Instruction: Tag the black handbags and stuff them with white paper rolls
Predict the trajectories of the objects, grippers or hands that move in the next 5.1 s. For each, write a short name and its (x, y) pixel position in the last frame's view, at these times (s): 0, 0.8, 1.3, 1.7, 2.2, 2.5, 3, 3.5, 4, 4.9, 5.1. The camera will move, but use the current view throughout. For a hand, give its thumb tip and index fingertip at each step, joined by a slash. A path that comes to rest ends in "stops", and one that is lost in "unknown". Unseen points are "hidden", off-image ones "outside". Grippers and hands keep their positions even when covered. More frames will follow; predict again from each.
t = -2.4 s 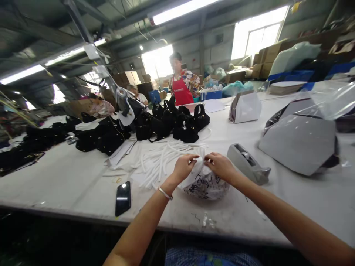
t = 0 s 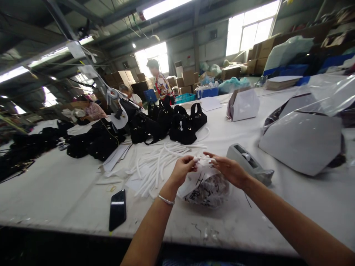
clear plastic bag of tags: (204, 185) (200, 181) (207, 177) (208, 187) (208, 180) (210, 183) (213, 192) (213, 192) (213, 192) (216, 204) (214, 204)
bundle of paper hang tags: hidden hidden hidden hidden hidden hidden (216, 185) (223, 165) (277, 190) (267, 193) (261, 198)
left hand: (198, 158)/(197, 161) (189, 162)/(192, 152) (202, 160)/(206, 158) (201, 175)/(200, 169) (190, 175)/(193, 162) (213, 193)/(211, 190) (221, 177)/(214, 183) (224, 137)/(216, 141) (251, 156)/(252, 148) (225, 182)/(223, 180) (225, 177)/(224, 177)
right hand: (216, 158)/(206, 158) (213, 166)/(209, 159) unknown

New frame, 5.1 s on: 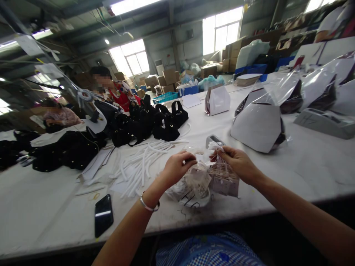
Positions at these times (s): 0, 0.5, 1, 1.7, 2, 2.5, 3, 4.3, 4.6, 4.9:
clear plastic bag of tags: (190, 186) (191, 179) (191, 180) (188, 184) (165, 161) (115, 151) (111, 154) stops
bundle of paper hang tags: (223, 173) (236, 155) (265, 170) hidden hidden hidden hidden (263, 168) stops
black handbag: (166, 129) (166, 129) (166, 129) (166, 129) (166, 129) (166, 129) (164, 125) (187, 188) (188, 189) (188, 182)
left hand: (197, 162)/(197, 163) (174, 169)/(177, 168) (160, 184)/(158, 172) (192, 161)/(193, 157) (141, 128)/(141, 135) (111, 137)/(112, 138) (141, 137)/(141, 132) (186, 190)/(184, 182) (190, 199)/(189, 190) (188, 197)/(189, 186)
right hand: (215, 150)/(212, 156) (251, 129)/(245, 134) (251, 162)/(247, 160) (187, 168)/(183, 167) unknown

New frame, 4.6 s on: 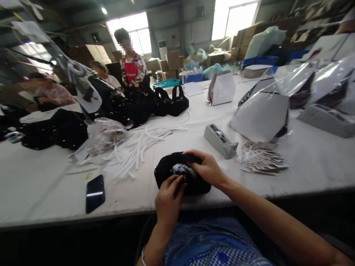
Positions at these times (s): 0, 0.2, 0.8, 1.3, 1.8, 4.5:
bundle of paper hang tags: (261, 158) (261, 158) (267, 156) (276, 150) (258, 224) (180, 209)
left hand: (183, 183)/(183, 174) (182, 182)/(184, 171) (193, 187)/(197, 179) (201, 181)/(205, 173) (266, 174)/(262, 163) (168, 194)/(167, 193)
right hand: (184, 162)/(180, 155) (215, 160)/(211, 149) (241, 155)/(239, 156) (281, 129)/(278, 130) (256, 171)/(237, 147) (181, 191)/(177, 191)

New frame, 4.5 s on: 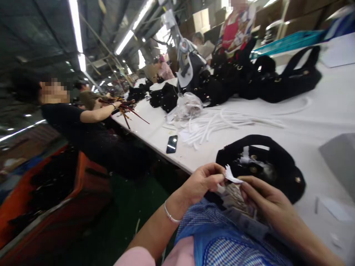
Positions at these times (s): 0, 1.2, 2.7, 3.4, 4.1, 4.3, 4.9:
bundle of paper hang tags: (236, 198) (231, 201) (228, 224) (219, 206) (235, 215) (214, 196) (193, 158)
left hand: (230, 179)/(228, 178) (230, 193)/(232, 190) (213, 168)/(211, 175) (211, 168)/(211, 170) (190, 167)/(190, 171) (189, 157)/(191, 160) (176, 159)/(175, 154)

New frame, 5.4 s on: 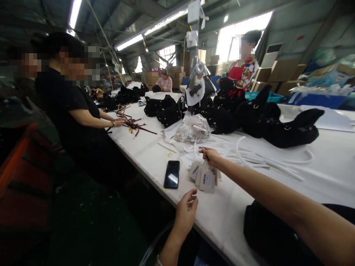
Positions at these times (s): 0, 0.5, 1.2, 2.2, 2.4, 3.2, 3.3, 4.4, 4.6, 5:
black handbag: (294, 235) (294, 235) (294, 235) (294, 235) (294, 235) outside outside outside outside outside
single hang tag with string: hidden hidden (200, 175) outside outside outside outside hidden hidden outside
left hand: (198, 199)/(197, 191) (202, 178)/(197, 170) (198, 165)/(196, 165) outside/(328, 258) outside outside/(309, 246) outside/(305, 245) (307, 265)/(299, 247) outside outside
right hand: (198, 147)/(198, 149) (207, 153)/(206, 149) outside outside/(333, 262) outside outside outside outside outside outside

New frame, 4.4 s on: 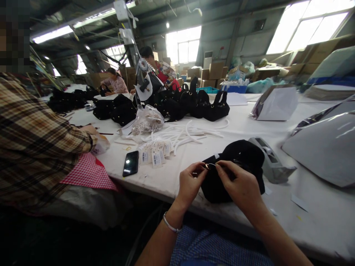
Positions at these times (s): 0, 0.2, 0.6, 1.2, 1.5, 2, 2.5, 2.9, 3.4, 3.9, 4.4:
single hang tag with string: hidden hidden (235, 198) (230, 199) (227, 194) (226, 196) (226, 196) (226, 195) (226, 196) (227, 187) (227, 187)
left hand: (208, 172)/(206, 166) (207, 179)/(206, 175) (219, 189)/(218, 185) (218, 184)/(218, 182) (218, 184)/(220, 182) (222, 184)/(226, 183) (224, 184)/(227, 183) (222, 184)/(227, 183) (221, 183)/(226, 182) (223, 189)/(223, 176) (224, 187)/(226, 176)
right hand: (218, 168)/(217, 165) (225, 185)/(220, 172) (234, 192)/(234, 182) (230, 193)/(228, 188) (230, 195)/(227, 189) (232, 186)/(231, 183) (228, 185)/(228, 182) (225, 185)/(226, 182) (224, 185)/(225, 182) (222, 186)/(222, 184) (221, 186)/(221, 184)

